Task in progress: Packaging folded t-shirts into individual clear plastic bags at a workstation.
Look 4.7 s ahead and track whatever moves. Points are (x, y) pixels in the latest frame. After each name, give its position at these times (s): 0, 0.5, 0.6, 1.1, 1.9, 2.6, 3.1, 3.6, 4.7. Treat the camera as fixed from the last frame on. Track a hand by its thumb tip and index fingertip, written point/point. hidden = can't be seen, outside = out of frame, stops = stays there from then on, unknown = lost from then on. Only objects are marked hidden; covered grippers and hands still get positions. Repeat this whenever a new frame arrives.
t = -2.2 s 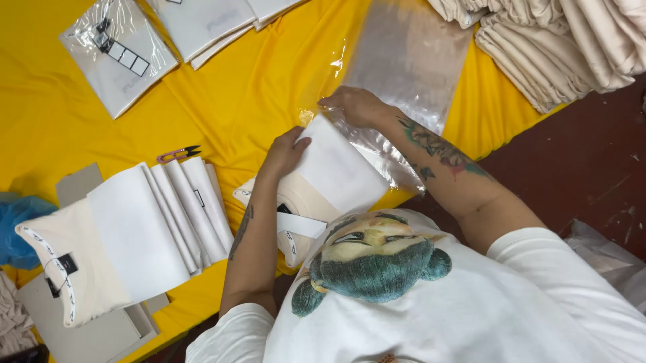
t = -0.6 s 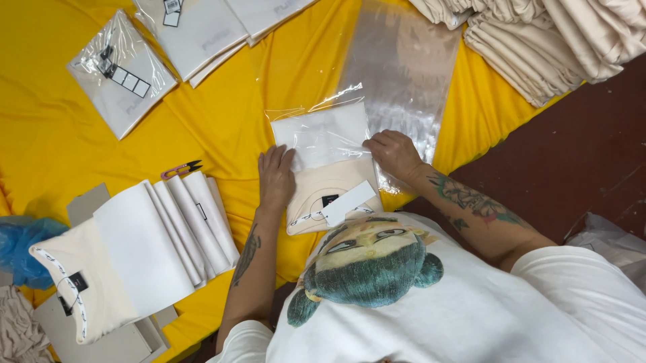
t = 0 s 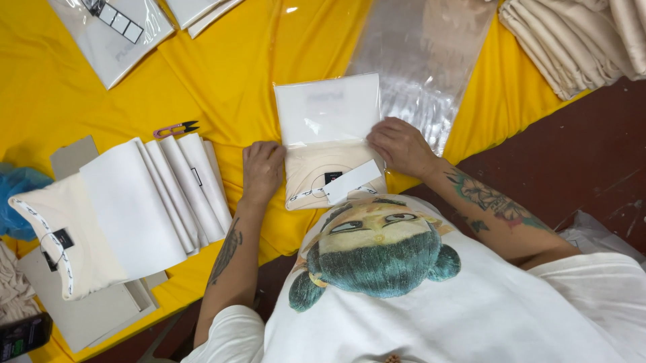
clear plastic bag: (328, 106) (327, 119) (327, 120) (327, 121) (327, 123) (328, 123) (328, 119) (328, 123) (326, 132)
left hand: (281, 153)/(285, 152) (335, 203)/(334, 183) (337, 200)/(336, 183) (313, 163)/(312, 159) (336, 172)/(320, 145) (348, 150)/(341, 133) (321, 155)/(309, 142) (351, 154)/(342, 130) (306, 198)/(306, 194)
right hand: (369, 143)/(369, 142) (352, 149)/(345, 135) (344, 143)/(342, 138) (340, 132)/(344, 127) (349, 136)/(352, 138) (349, 135)/(354, 136) (347, 137)/(354, 139) (349, 147)/(354, 144) (342, 186)/(351, 180)

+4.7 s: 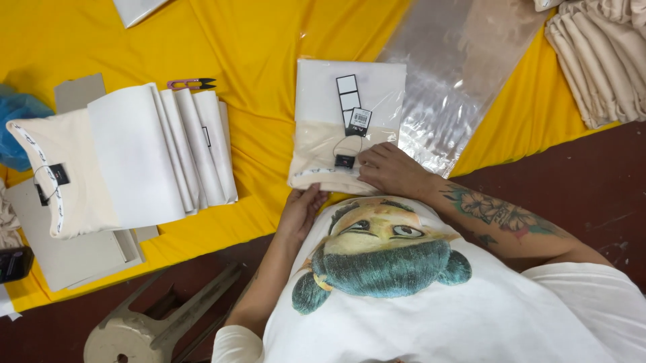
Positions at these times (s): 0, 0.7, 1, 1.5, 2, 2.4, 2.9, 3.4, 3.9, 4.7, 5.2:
folded cream t-shirt with white paper: (347, 126) (390, 80) (378, 86) (375, 41) (380, 61) (388, 68) (379, 66) (381, 63) (377, 63) (373, 75) (369, 75)
clear plastic bag: (348, 121) (379, 87) (369, 92) (355, 42) (371, 73) (378, 87) (372, 87) (373, 84) (372, 84) (368, 95) (366, 93)
left hand: (315, 184)/(315, 180) (363, 119)/(363, 129) (348, 105)/(359, 113) (395, 56)/(397, 29) (382, 124)/(390, 107) (345, 148)/(341, 124) (319, 128)/(309, 110) (319, 114)/(324, 107) (318, 147)/(320, 145) (337, 171)/(336, 172) (325, 213)/(325, 212)
right hand: (356, 179)/(365, 174) (331, 190)/(338, 189) (339, 191)/(344, 188) (344, 149)/(351, 118) (388, 176)/(389, 181) (389, 157)/(385, 140) (357, 129)/(350, 115) (363, 126)/(359, 118) (386, 158)/(383, 153) (361, 141)/(353, 113) (360, 143)/(349, 114)

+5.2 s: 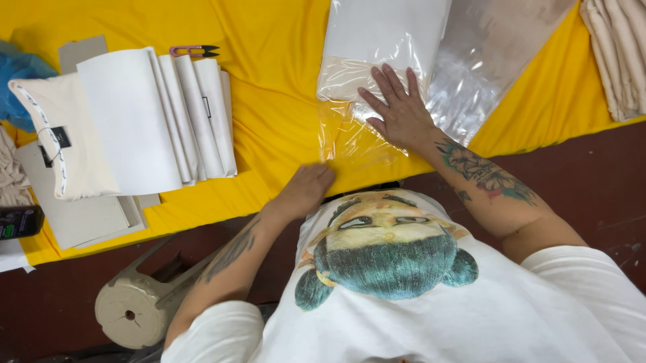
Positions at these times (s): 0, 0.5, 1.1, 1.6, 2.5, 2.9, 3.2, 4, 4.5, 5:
folded cream t-shirt with white paper: (382, 45) (382, 44) (391, 29) (390, 36) (388, 40) (388, 39) (385, 44) (390, 44) (393, 46) (397, 35)
clear plastic bag: (378, 66) (378, 65) (384, 52) (388, 53) (385, 54) (387, 42) (385, 44) (390, 44) (393, 46) (397, 35)
left hand: (326, 189)/(327, 188) (261, 262)/(266, 242) (390, 61)/(403, 36) (438, 28)/outside (326, 135)/(338, 116) (328, 101)/(335, 102) (325, 87)/(335, 93) (336, 74)/(336, 76) (330, 63)/(326, 52) (342, 99)/(336, 52)
right hand: (367, 119)/(358, 87) (412, 143)/(400, 128) (409, 162)/(406, 160) (429, 159)/(433, 144) (425, 129)/(417, 116) (440, 101)/(430, 95) (438, 89)/(431, 90) (439, 71)/(438, 81) (439, 72)/(453, 74) (443, 12)/(437, 19)

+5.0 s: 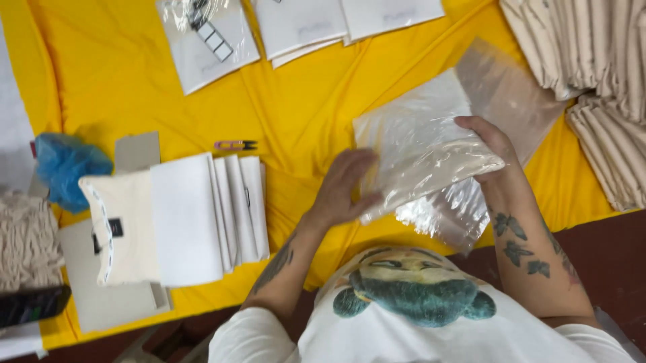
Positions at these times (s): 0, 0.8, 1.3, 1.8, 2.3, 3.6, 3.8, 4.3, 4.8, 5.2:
folded cream t-shirt with white paper: (424, 144) outside (218, 63) stops
clear plastic bag: (424, 144) outside (218, 63) stops
folded cream t-shirt with white paper: (154, 222) (154, 222) (154, 222) (176, 214) (168, 219) (354, 205) (344, 207) (341, 209) (336, 206) (336, 206)
left hand: (379, 196)/(373, 158) (253, 36)/(239, 36) (315, 169)/(319, 160) (117, 237)/(96, 235) (117, 239)/(97, 238) (229, 251)/(218, 240) (292, 232)/(287, 222) (340, 190)/(336, 178) (441, 180)/(429, 173) (441, 161)/(444, 168)
right hand: (459, 123)/(452, 124) (416, 150)/(416, 147) (415, 196)/(426, 170) (253, 222)/(246, 210) (209, 236)/(215, 219) (382, 210)/(376, 193) (368, 204)/(373, 184) (425, 211)/(430, 200) (452, 172)/(444, 173) (472, 149)/(470, 155)

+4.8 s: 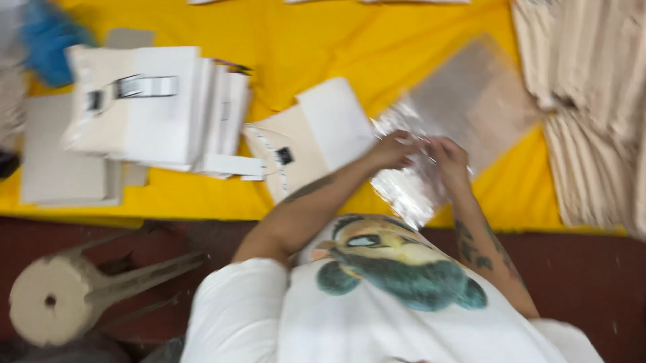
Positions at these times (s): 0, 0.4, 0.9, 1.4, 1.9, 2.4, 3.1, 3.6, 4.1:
clear plastic bag: (454, 126) (457, 121) (461, 126) (471, 132) (462, 137) (437, 136) (429, 134) (413, 145) (393, 133)
left hand: (420, 142)/(412, 139) (426, 125)/(426, 133) (435, 126)/(431, 135) (450, 135)/(447, 138) (438, 139)/(436, 146) (423, 128)/(418, 121) (387, 126)/(394, 126) (386, 125)/(389, 130) (380, 119)/(379, 121)
right hand: (432, 136)/(425, 138) (457, 119)/(454, 125) (454, 125)/(447, 132) (467, 131)/(463, 137) (467, 138)/(455, 142) (420, 129)/(425, 132) (430, 123)/(436, 123) (419, 126)/(408, 124) (386, 132)/(392, 124)

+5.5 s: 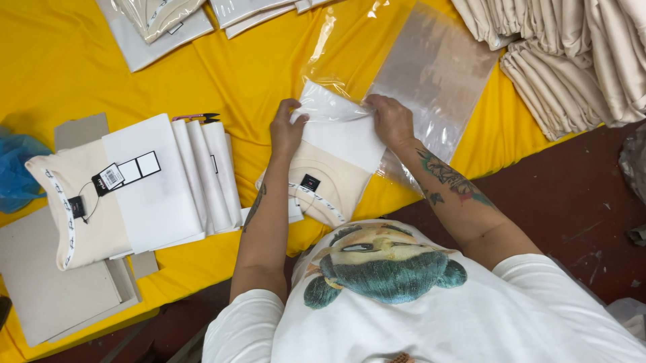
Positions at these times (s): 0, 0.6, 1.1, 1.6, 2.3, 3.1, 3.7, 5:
folded cream t-shirt with white paper: (331, 161) (339, 158) (338, 159) (338, 161) (335, 154) (342, 134) stops
clear plastic bag: (348, 61) (327, 73) (313, 75) (319, 72) (324, 75) (350, 84) (352, 93) (358, 89)
left hand: (304, 116)/(299, 104) (337, 122)/(345, 100) (353, 95)/(357, 81) (363, 130)/(374, 115) (297, 149)/(301, 147) (291, 167)/(281, 154) (336, 195)/(334, 172) (330, 134)/(324, 126)
right hand: (376, 107)/(365, 100) (372, 108)/(377, 101) (360, 106)/(358, 103) (368, 104)/(364, 99) (366, 138)/(363, 124) (364, 150)/(364, 146) (346, 137)/(346, 137) (342, 150)/(344, 149)

